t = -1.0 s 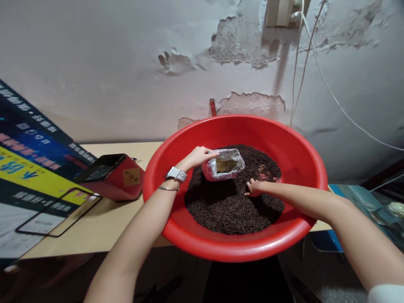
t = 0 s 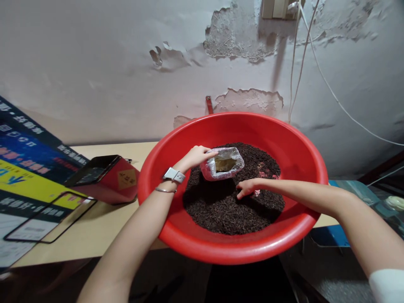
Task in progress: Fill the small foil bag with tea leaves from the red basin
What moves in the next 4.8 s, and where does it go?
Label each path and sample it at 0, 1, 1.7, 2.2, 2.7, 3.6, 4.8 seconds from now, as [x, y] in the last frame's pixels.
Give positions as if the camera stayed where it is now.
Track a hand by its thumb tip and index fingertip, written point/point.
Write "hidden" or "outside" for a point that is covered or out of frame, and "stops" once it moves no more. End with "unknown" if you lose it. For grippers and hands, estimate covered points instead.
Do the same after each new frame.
left hand: [219, 153]/[210, 161] [221, 154]/[210, 162] [220, 155]/[211, 162] [219, 155]/[215, 158] [219, 154]/[215, 158] [223, 158]/[218, 164] [217, 155]/[216, 158]
right hand: [238, 200]/[235, 195] [227, 159]/[230, 157] [234, 214]/[225, 196] [240, 218]/[231, 194] [239, 206]/[230, 198] [226, 172]/[219, 164] [238, 207]/[236, 193]

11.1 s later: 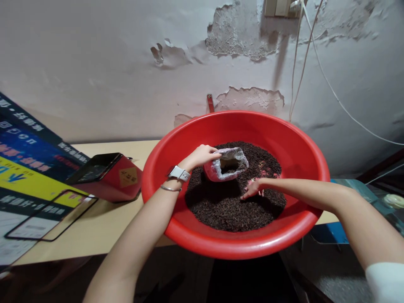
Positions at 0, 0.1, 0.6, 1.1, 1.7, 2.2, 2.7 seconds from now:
right hand: [246, 198]/[249, 196] [241, 206]/[246, 202] [234, 208]/[235, 207] [219, 170]/[216, 162] [247, 150]/[249, 150] [241, 189]/[241, 178] [243, 213]/[236, 198]

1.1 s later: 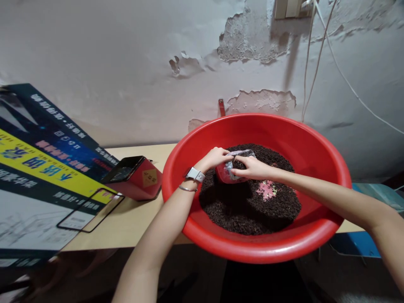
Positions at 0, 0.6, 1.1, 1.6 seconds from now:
right hand: [232, 172]/[228, 164] [258, 152]/[260, 153] [253, 191]/[253, 180] [255, 216]/[247, 201]

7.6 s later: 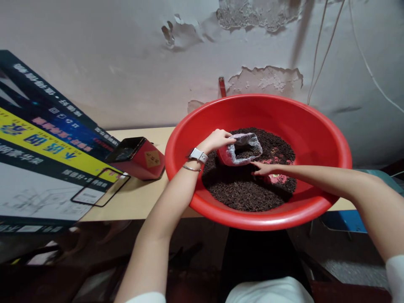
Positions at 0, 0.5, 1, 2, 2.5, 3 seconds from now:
right hand: [251, 175]/[247, 161] [248, 190]/[242, 179] [246, 185]/[239, 180] unknown

